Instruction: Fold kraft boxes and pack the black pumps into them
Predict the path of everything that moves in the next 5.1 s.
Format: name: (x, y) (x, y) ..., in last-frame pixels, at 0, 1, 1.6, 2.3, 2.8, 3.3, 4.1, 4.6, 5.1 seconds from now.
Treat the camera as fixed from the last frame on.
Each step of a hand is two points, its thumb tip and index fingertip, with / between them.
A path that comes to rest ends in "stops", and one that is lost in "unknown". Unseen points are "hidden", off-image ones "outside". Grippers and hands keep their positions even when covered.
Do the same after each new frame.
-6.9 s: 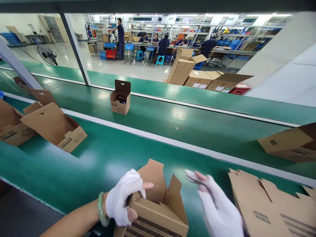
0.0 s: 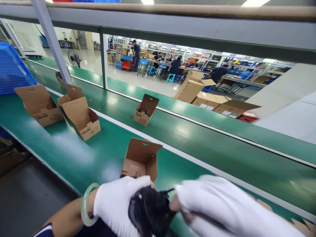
kraft cardboard box: (141, 161) (141, 157) (143, 156) (139, 152) (143, 159) (139, 155) (147, 143) (194, 111) (194, 111)
black pump with cable: (151, 211) (139, 151) (133, 163) (137, 167) (141, 171) (132, 162) (188, 113) stops
left hand: outside/(156, 197) (124, 158)/(127, 141) (127, 160)/(129, 143) (131, 168)/(135, 149) (145, 183)/(143, 161) (138, 187)/(137, 178) (140, 184)/(141, 182) (164, 147)/(163, 139) (170, 160)/(167, 154)
right hand: (170, 199)/(167, 210) (141, 152)/(138, 146) (133, 164)/(133, 163) (154, 189)/(149, 183) (179, 165)/(171, 162) (145, 160)/(141, 160) (159, 174)/(151, 167) (292, 213)/(294, 221) (293, 197)/(298, 210)

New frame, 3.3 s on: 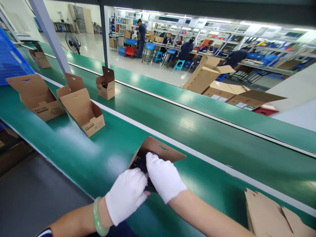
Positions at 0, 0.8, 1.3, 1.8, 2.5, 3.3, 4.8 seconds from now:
kraft cardboard box: (152, 161) (165, 151) (236, 110) stops
black pump with cable: (142, 167) (223, 111) stops
kraft cardboard box: hidden hidden outside outside (179, 196) (181, 199) (156, 180)
left hand: (148, 192)/(147, 182) (149, 186)/(150, 183) (175, 145)/(173, 135) (184, 162)/(179, 154) (168, 158)/(164, 160) (172, 220)/(185, 188) (147, 138)/(145, 131)
right hand: (156, 163)/(150, 162) (175, 183)/(164, 173) outside outside (206, 193)/(199, 185) (210, 196)/(201, 184) (180, 205)/(171, 185)

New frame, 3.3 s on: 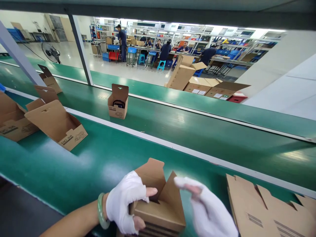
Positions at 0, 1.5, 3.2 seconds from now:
kraft cardboard box: (154, 203) (132, 187) (133, 168)
left hand: (144, 229)/(158, 191) (123, 144)/(124, 136) (129, 197)/(123, 153)
right hand: (184, 192)/(177, 181) (152, 211)/(143, 191) (131, 189)/(134, 190)

